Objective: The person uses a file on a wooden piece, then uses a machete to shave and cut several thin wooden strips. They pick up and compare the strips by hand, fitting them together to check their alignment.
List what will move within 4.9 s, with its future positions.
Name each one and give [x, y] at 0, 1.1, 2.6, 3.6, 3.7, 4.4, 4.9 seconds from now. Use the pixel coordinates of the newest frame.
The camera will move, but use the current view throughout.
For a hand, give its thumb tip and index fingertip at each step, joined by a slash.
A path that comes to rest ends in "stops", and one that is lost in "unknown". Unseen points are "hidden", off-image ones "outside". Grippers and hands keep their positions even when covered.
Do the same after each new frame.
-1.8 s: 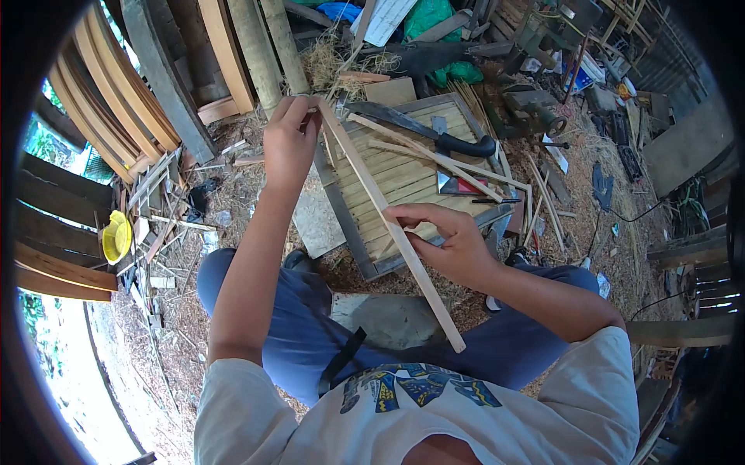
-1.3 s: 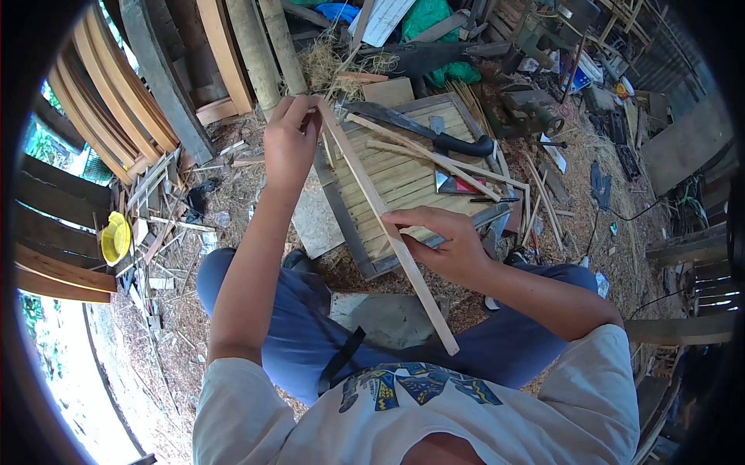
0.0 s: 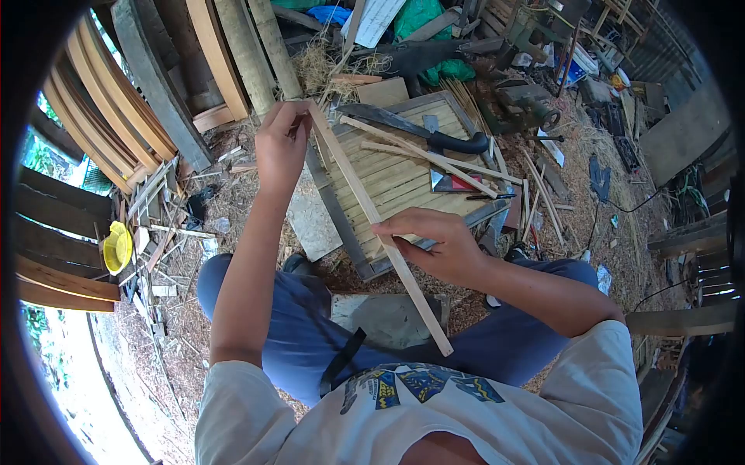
long thin wooden strip: [375, 220] [375, 220] [381, 221] [401, 205] [401, 201] [403, 195] [403, 188]
short wooden strip: [319, 142] [320, 141] hidden [389, 228] [388, 226] [386, 228] [381, 224]
left hand: [305, 118]/[307, 106] [306, 118]/[307, 105] [301, 114]/[289, 101] [377, 206]/[374, 171] [377, 207]/[373, 172] [386, 213]/[380, 190] [383, 206]/[384, 196]
right hand: [397, 246]/[372, 226] [396, 246]/[371, 226] [403, 245]/[382, 229] [403, 197]/[394, 180] [402, 195]/[394, 178] [403, 198]/[397, 176] [407, 191]/[406, 168]

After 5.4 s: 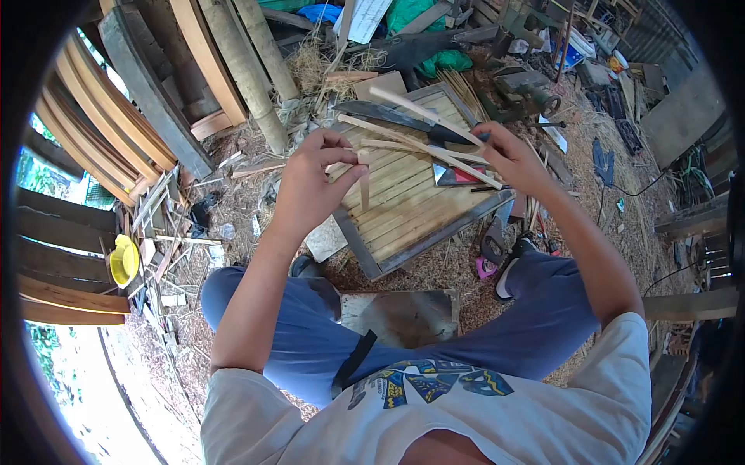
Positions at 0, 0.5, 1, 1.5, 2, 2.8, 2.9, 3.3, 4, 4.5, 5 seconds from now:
long thin wooden strip: [468, 136] [464, 195] [467, 198] [470, 203] [466, 212] [479, 219] stops
short wooden strip: [364, 180] [394, 185] [404, 205] [403, 205] [400, 219] [410, 209] [417, 209] [414, 217] [489, 149] [546, 131] [540, 144]
left hand: [360, 172]/[353, 160] [388, 178]/[381, 165] [396, 202]/[395, 188] [399, 205]/[397, 193] [399, 212]/[398, 199] [402, 203]/[395, 189] [405, 202]/[399, 189] [409, 209]/[407, 195] [368, 229]/[381, 222] [372, 240]/[387, 230] [378, 233]/[394, 197]
right hand: [480, 153]/[477, 145] [480, 189]/[474, 183] [477, 198]/[470, 190] [475, 203]/[470, 196] [463, 218]/[463, 214] [438, 231]/[431, 207] [427, 237]/[422, 211] [412, 239]/[419, 221] [475, 172]/[478, 162] [533, 146]/[537, 139] [530, 159]/[534, 152]

